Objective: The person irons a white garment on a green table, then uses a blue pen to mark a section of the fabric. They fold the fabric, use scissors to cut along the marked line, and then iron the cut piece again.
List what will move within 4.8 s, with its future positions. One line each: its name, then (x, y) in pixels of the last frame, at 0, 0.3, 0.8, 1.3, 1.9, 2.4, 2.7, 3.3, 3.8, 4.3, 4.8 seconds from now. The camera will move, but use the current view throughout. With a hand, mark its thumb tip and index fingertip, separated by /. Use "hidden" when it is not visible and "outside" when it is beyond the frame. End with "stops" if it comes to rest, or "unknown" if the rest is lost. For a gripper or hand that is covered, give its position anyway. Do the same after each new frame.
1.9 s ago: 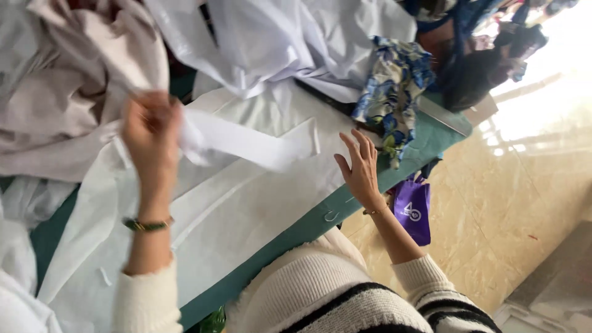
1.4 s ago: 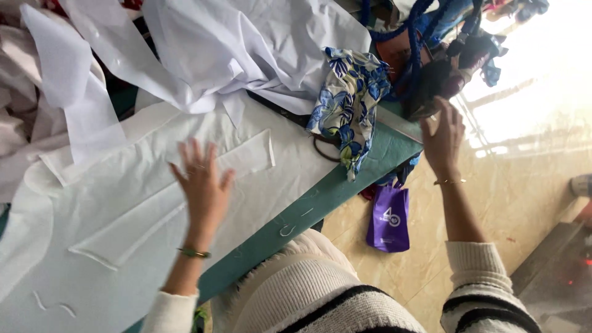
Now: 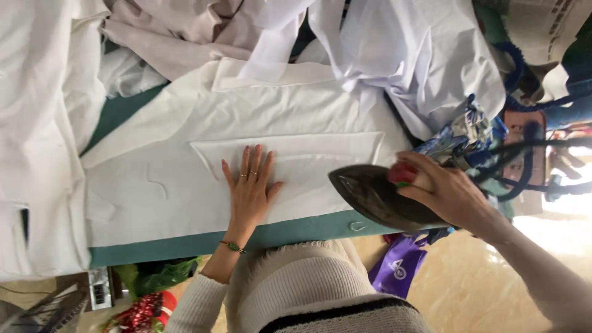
black steam iron with red-tipped handle: (398, 194) (348, 172) (345, 167) (364, 161) (331, 160) (269, 153) (245, 152) (251, 147) (301, 164) (313, 183) (257, 168)
left hand: (284, 181)/(272, 152) (274, 181)/(263, 151) (272, 179)/(261, 150) (273, 179)/(260, 150) (254, 171)/(236, 144) (215, 178)/(194, 155) (209, 183)/(186, 160) (198, 180)/(175, 162) (198, 175)/(179, 157) (209, 177)/(201, 155) (190, 169)/(194, 153)
right hand: (402, 191)/(397, 157) (338, 171)/(354, 158) (333, 162)/(349, 148) (352, 152)/(372, 141) (316, 158)/(333, 145) (246, 158)/(261, 141) (220, 155)/(233, 136) (221, 146)/(237, 128) (284, 172)/(300, 147) (294, 189)/(308, 168) (229, 175)/(243, 154)

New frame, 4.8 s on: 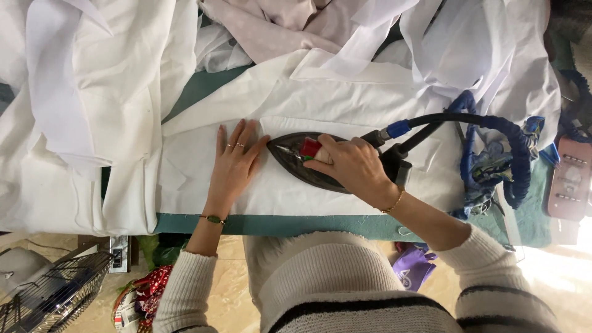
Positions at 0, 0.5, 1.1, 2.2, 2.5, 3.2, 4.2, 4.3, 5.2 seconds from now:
black steam iron with red-tipped handle: (326, 160) (369, 194) (445, 207) (457, 214) (461, 210) (463, 182) (464, 194) (457, 189) (471, 180)
white fabric collar piece: (344, 130) (344, 130) (344, 130) (333, 134) (329, 134) (326, 137) stops
left hand: (259, 152)/(267, 137) (271, 144)/(275, 127) (317, 166)/(317, 135) (411, 158)/(425, 162) (407, 155)/(422, 158) (391, 160)/(402, 145) (394, 164)/(404, 145) (393, 164)/(400, 145) (367, 168)/(371, 140)
right hand: (307, 163)/(324, 145) (354, 202)/(370, 183) (433, 205)/(450, 189) (444, 209)/(463, 200) (449, 203)/(467, 199) (460, 170)/(478, 169) (455, 186)/(475, 179) (447, 182)/(465, 174) (468, 166)/(486, 167)

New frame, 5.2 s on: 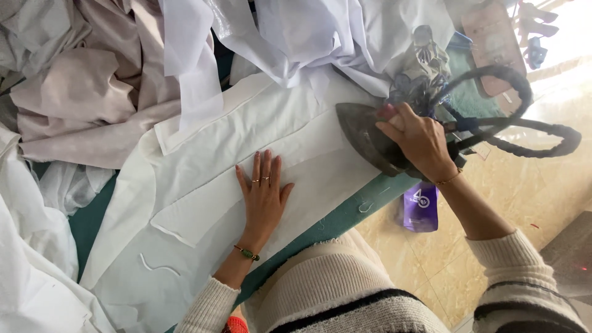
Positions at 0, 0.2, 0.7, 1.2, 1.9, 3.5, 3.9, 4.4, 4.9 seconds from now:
black steam iron with red-tipped handle: (388, 137) (399, 144) (338, 159) (370, 141) (298, 171) (556, 110) (555, 70) (534, 85) (531, 100)
left hand: (294, 182)/(279, 157) (298, 184)/(282, 158) (276, 192)/(253, 169) (269, 195)/(247, 171) (228, 230)/(194, 216) (364, 160)/(347, 134) (372, 157)/(361, 131) (454, 113)/(474, 96) (455, 64)/(461, 32)
right hand: (377, 127)/(395, 115) (389, 134)/(407, 125) (324, 165)/(335, 147) (351, 135)/(370, 122) (275, 193)/(282, 169) (572, 100)/(588, 101) outside/(584, 58) (583, 63)/(569, 68) (572, 82)/(562, 79)

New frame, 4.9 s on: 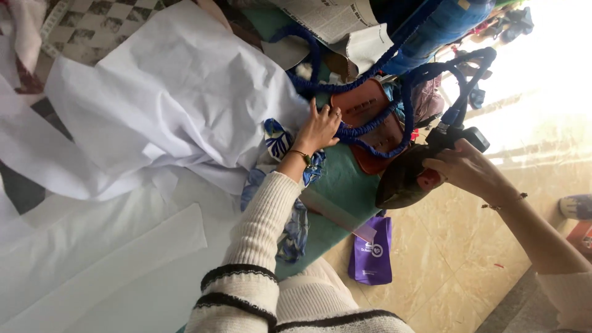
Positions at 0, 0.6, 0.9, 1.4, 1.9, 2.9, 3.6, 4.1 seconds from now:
black steam iron with red-tipped handle: (422, 171) (411, 163) (392, 149) (401, 135) stops
long translucent blue pen: hidden (280, 80) (273, 79) (277, 118) (188, 177) outside outside outside
short bright blue pen: hidden (325, 126) (325, 126) (321, 121) (329, 122) outside outside outside
left hand: (339, 141)/(337, 112) (314, 76)/(314, 73) (300, 87)/(303, 76) (287, 115)/(291, 107) (208, 176)/(192, 154) outside outside outside
right hand: (435, 166)/(424, 164) (425, 154)/(416, 151) (402, 149)/(394, 138) (328, 128)/(328, 125) (342, 129)/(343, 130) outside outside outside

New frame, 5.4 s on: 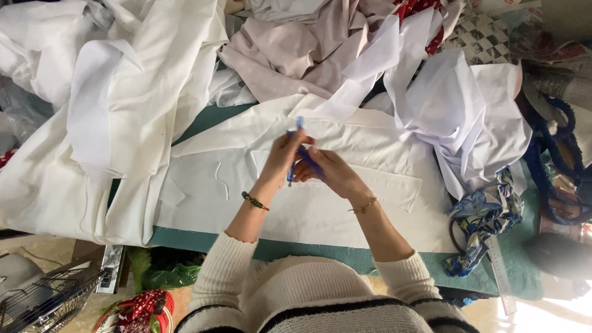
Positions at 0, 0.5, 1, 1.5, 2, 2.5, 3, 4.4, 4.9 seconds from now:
pale lavender-white fabric strip: (367, 65) (367, 65) (367, 65) (367, 65) (361, 74) (371, 68) (400, 187) (340, 174) (342, 173)
long translucent blue pen: (295, 153) (212, 105) (211, 124) stops
short bright blue pen: (311, 162) (189, 149) (207, 144) stops
left hand: (302, 130)/(309, 140) (221, 115)/(204, 99) (280, 195)/(274, 165) (273, 190)/(259, 162) (304, 174)/(302, 153) (329, 155)/(334, 147) (384, 193)/(391, 177) (304, 178)/(302, 180) (298, 168)/(304, 167)
right hand: (311, 147)/(297, 158) (347, 165)/(345, 156) (344, 181)/(343, 172) (356, 142)/(359, 131) (362, 103)/(359, 104) (371, 92)/(375, 84) (410, 206)/(418, 186) (406, 194)/(417, 190) (405, 195)/(421, 187)

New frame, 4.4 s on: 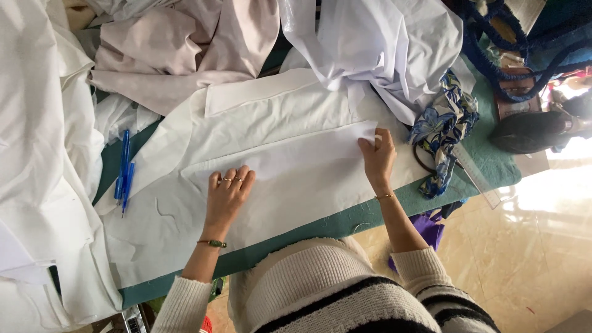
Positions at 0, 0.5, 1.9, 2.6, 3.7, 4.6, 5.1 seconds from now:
pale lavender-white fabric strip: (282, 155) (282, 155) (283, 154) (283, 155) (272, 160) (271, 161) (277, 158)
left hand: (249, 175)/(249, 177) (236, 169)/(242, 165) (296, 186)/(283, 159) (293, 187)/(279, 160) (237, 190)/(207, 180) (228, 187)/(204, 178) (223, 188)/(197, 175)
right hand: (362, 140)/(371, 132) (361, 143)/(373, 128) (338, 157)/(344, 138) (341, 153)/(348, 138) (345, 150)/(350, 137) (348, 150)/(353, 136) (351, 151)/(357, 137)

